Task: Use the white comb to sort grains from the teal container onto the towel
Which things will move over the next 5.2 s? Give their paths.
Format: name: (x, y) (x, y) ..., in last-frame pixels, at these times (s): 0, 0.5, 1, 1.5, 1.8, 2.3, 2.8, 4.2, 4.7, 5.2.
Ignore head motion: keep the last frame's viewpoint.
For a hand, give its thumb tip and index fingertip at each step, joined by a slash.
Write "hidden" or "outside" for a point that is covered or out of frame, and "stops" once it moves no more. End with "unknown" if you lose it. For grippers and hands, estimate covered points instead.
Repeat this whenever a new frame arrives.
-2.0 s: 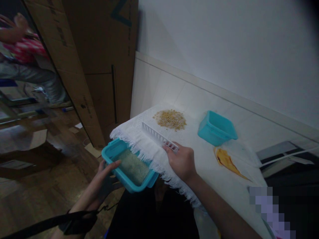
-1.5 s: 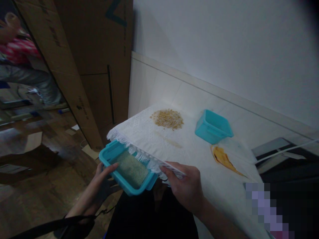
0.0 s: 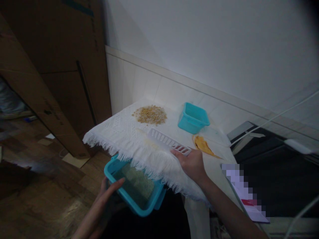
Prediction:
white slotted plastic comb: (167, 144) (187, 152) (187, 146) (168, 147) (164, 153) (165, 152) (157, 142) (157, 143) (161, 149) (187, 164)
right hand: (171, 148)/(171, 152) (189, 157)/(191, 158) (188, 150)/(190, 151) (171, 149)/(171, 152) (168, 160)/(167, 158) (170, 159)/(169, 156) (159, 151)/(161, 148) (160, 149)/(159, 151) (164, 154)/(163, 156) (189, 170)/(186, 173)

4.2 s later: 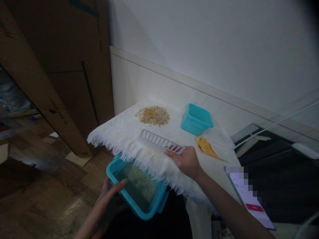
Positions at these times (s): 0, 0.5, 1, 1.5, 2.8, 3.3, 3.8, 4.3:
white slotted plastic comb: (160, 144) (165, 150) (191, 166) (182, 173) (170, 175) (159, 159) (184, 149) (182, 159)
teal container of rice: (138, 186) (139, 186) (139, 187) (139, 186) (132, 183) (129, 180) (132, 183) (137, 185)
left hand: (129, 175)/(118, 169) (131, 176)/(119, 170) (132, 176)/(120, 170) (131, 176)/(119, 171) (125, 174)/(114, 169) (122, 174)/(111, 168) (126, 176)/(115, 169) (130, 177)/(118, 170)
right hand: (164, 150)/(163, 152) (168, 155)/(166, 157) (193, 173)/(190, 176) (187, 178)/(183, 183) (177, 176)/(170, 179) (166, 161)/(159, 164) (187, 155)/(184, 157) (186, 162)/(182, 165)

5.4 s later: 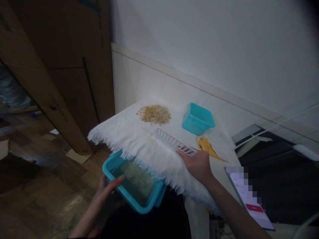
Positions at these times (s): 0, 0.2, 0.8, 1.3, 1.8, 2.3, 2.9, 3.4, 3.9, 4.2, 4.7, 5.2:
white slotted plastic comb: (174, 144) (171, 148) (164, 146) (173, 153) (172, 178) (163, 168) (151, 156) (164, 130) (153, 125) (151, 130) (146, 143) (167, 152)
teal container of rice: (134, 182) (134, 182) (133, 181) (134, 181) (133, 181) (129, 179) (125, 177) (125, 178) (120, 175) (120, 174) (121, 174) (124, 176)
left hand: (128, 175)/(116, 168) (128, 175)/(116, 168) (124, 173)/(114, 168) (124, 172)/(114, 168) (124, 173)/(114, 168) (121, 172)/(111, 167) (120, 175)/(107, 166) (119, 174)/(108, 166) (114, 171)/(103, 166) (112, 170)/(102, 166) (114, 170)/(103, 164) (119, 174)/(108, 166)
right hand: (178, 149)/(177, 155) (176, 153)/(173, 158) (169, 150)/(165, 151) (177, 159)/(172, 162) (178, 179)/(168, 179) (171, 174)/(163, 176) (159, 158)/(151, 157) (167, 139)/(165, 140) (157, 132)/(156, 133) (156, 137)/(153, 137) (152, 146)/(147, 146) (172, 157)/(168, 159)

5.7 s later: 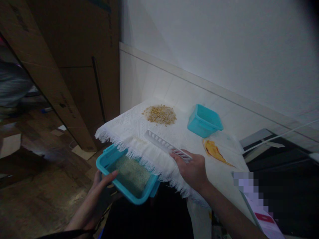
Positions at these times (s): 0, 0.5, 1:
white slotted plastic comb: (167, 147) (162, 157) (148, 153)
left hand: (125, 174)/(113, 163) (118, 169)/(109, 163) (116, 168)/(105, 162)
right hand: (173, 153)/(168, 154) (168, 161)/(162, 163) (157, 157)/(148, 155)

